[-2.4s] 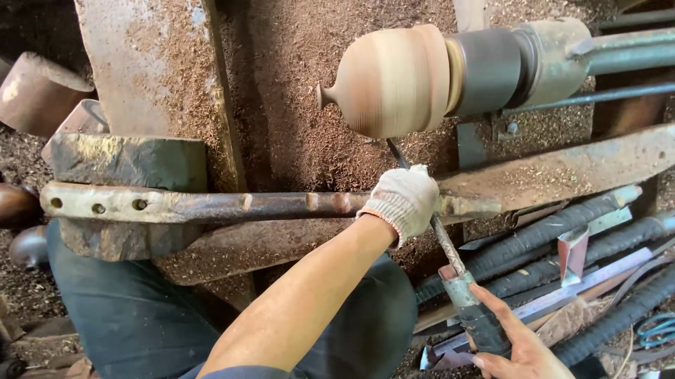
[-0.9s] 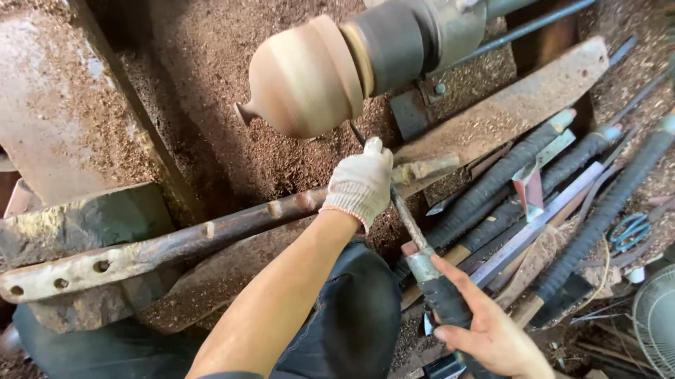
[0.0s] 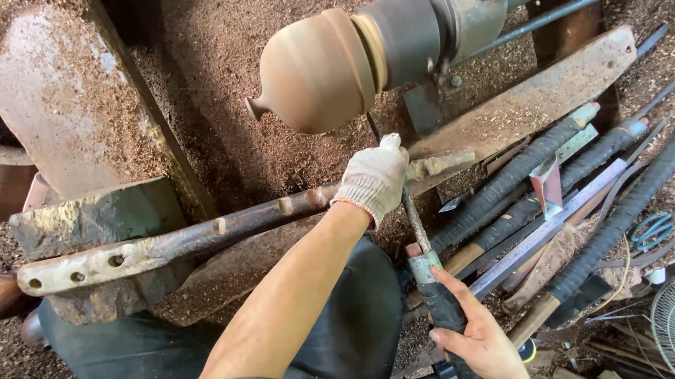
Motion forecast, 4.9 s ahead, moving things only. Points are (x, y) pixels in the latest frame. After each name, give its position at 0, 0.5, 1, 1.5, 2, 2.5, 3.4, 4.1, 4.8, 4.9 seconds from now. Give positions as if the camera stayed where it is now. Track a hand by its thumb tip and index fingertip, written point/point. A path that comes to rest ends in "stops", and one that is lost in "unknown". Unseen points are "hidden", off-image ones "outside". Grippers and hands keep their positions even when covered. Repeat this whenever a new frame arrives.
long turning chisel with black-wrapped handle: (422, 240) (437, 237) (431, 238) (438, 254) (466, 280) (471, 251) (448, 231) (436, 240) (447, 233) (453, 230)
left hand: (391, 174)/(394, 158) (391, 181)/(394, 168) (395, 176)/(396, 159) (408, 187)/(418, 160) (253, 218)/(244, 211) (361, 225)/(346, 180) (394, 183)/(397, 155) (394, 187)/(401, 156) (400, 184)/(399, 162) (400, 184)/(394, 163)
right hand: (433, 339)/(432, 269) (462, 337)/(447, 266) (449, 337)/(444, 271) (454, 350)/(464, 278) (486, 364)/(480, 287) (518, 358)/(494, 272) (491, 338)/(469, 261) (460, 343)/(452, 275) (482, 336)/(467, 269) (499, 329)/(473, 262)

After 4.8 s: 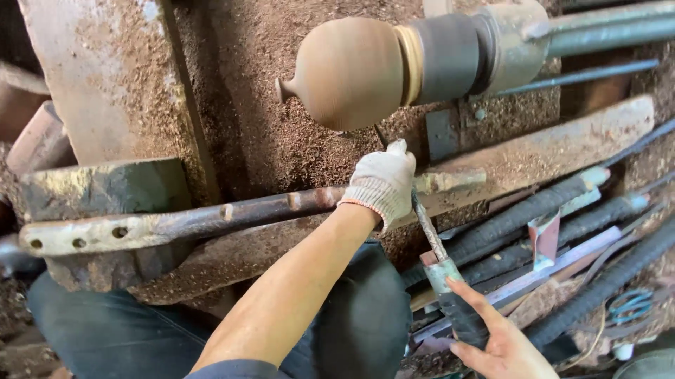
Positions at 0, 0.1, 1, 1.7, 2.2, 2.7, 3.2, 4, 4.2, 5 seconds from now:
long turning chisel with black-wrapped handle: (437, 247) (443, 245) (440, 245) (429, 247) (438, 247) (464, 228) (467, 233) (447, 251) (442, 251) (461, 245)
left hand: (401, 193)/(403, 171) (401, 193)/(398, 171) (407, 196)/(400, 179) (402, 198)/(404, 175) (406, 192)/(405, 177) (412, 197)/(402, 184) (418, 199)/(410, 184) (417, 198)/(415, 183) (410, 201)/(424, 161) (408, 186)/(412, 167)
right hand: (453, 351)/(450, 285) (469, 347)/(456, 280) (462, 353)/(456, 286) (435, 352)/(439, 291) (451, 351)/(449, 285) (521, 326)/(498, 265) (518, 332)/(500, 274) (456, 352)/(453, 290) (456, 354)/(458, 295) (499, 356)/(480, 283)

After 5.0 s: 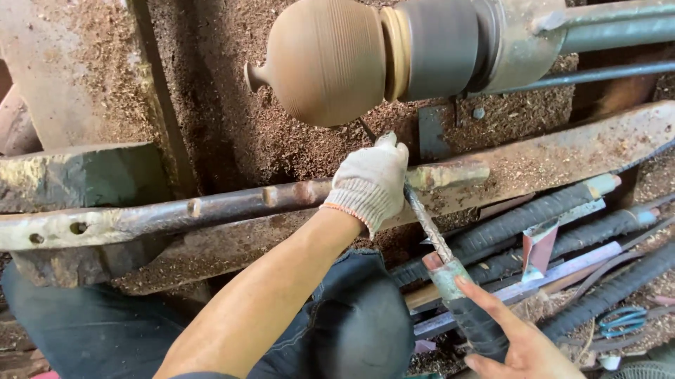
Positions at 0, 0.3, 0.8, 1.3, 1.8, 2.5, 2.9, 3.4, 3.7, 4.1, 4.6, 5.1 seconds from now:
long turning chisel with black-wrapped handle: (441, 248) (436, 249) (427, 253) (424, 255) (448, 245) (435, 248) (431, 249) (427, 249) (425, 249) (438, 248) (468, 229) (465, 236)
left hand: (389, 185)/(395, 165) (390, 187)/(397, 165) (390, 190)/(398, 166) (393, 185)/(400, 168) (391, 185)/(393, 172) (394, 189)/(395, 175) (393, 194)/(393, 172) (394, 195)/(394, 172) (396, 195)/(396, 164) (400, 191)/(397, 175) (404, 187)/(399, 178) (411, 190)/(405, 180)
right hand: (472, 362)/(459, 287) (459, 363)/(455, 293) (439, 363)/(441, 294) (435, 363)/(439, 297) (488, 359)/(470, 289) (455, 358)/(452, 291) (446, 361)/(447, 295) (436, 356)/(440, 291) (433, 356)/(440, 294) (458, 354)/(456, 289) (528, 333)/(504, 273) (512, 341)/(496, 287)

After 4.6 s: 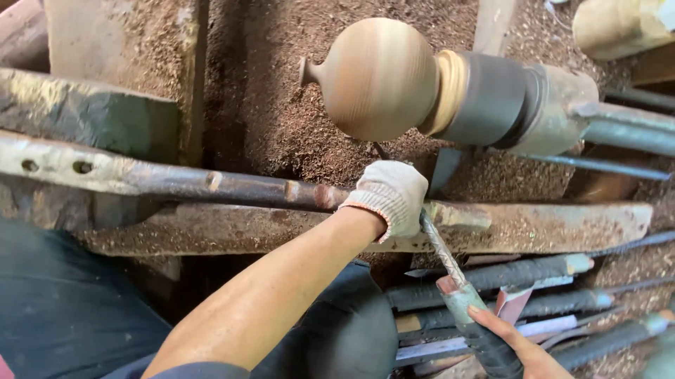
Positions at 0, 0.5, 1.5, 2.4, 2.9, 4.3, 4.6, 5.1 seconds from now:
long turning chisel with black-wrapped handle: (454, 271) (449, 277) (419, 285) (432, 277) (427, 281) (435, 274) (439, 275) (433, 278)
left hand: (409, 217)/(405, 207) (414, 221)/(410, 210) (405, 230)/(404, 209) (409, 226)/(398, 207) (406, 226)/(400, 208) (406, 227)/(398, 211) (406, 235)/(398, 215) (413, 229)/(408, 211)
right hand: outside/(473, 320) outside/(463, 331) outside/(406, 326) outside/(444, 321) outside/(430, 325) (452, 378)/(449, 322) (456, 357)/(461, 315) outside/(439, 324)

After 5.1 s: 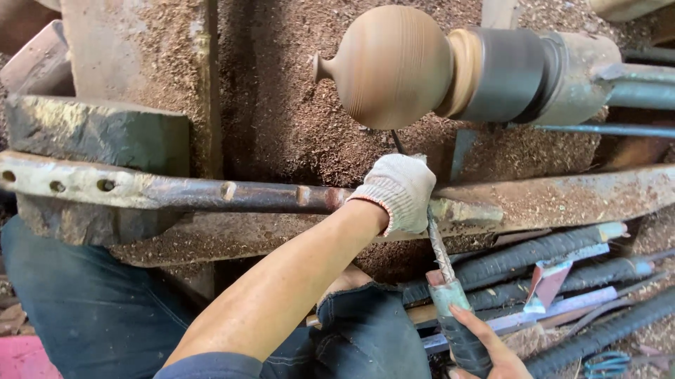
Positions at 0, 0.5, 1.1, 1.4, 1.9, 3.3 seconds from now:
long turning chisel with black-wrapped handle: (444, 266) (427, 273) (459, 282) (462, 278) (457, 275) (441, 277)
left hand: (417, 217)/(411, 200) (415, 219)/(412, 199) (410, 200)/(432, 165) (412, 208)/(414, 199) (418, 206)/(419, 199) (415, 211)/(419, 183)
right hand: (454, 375)/(455, 314) outside/(422, 327) outside/(486, 326) outside/(490, 320) outside/(480, 325) outside/(453, 327)

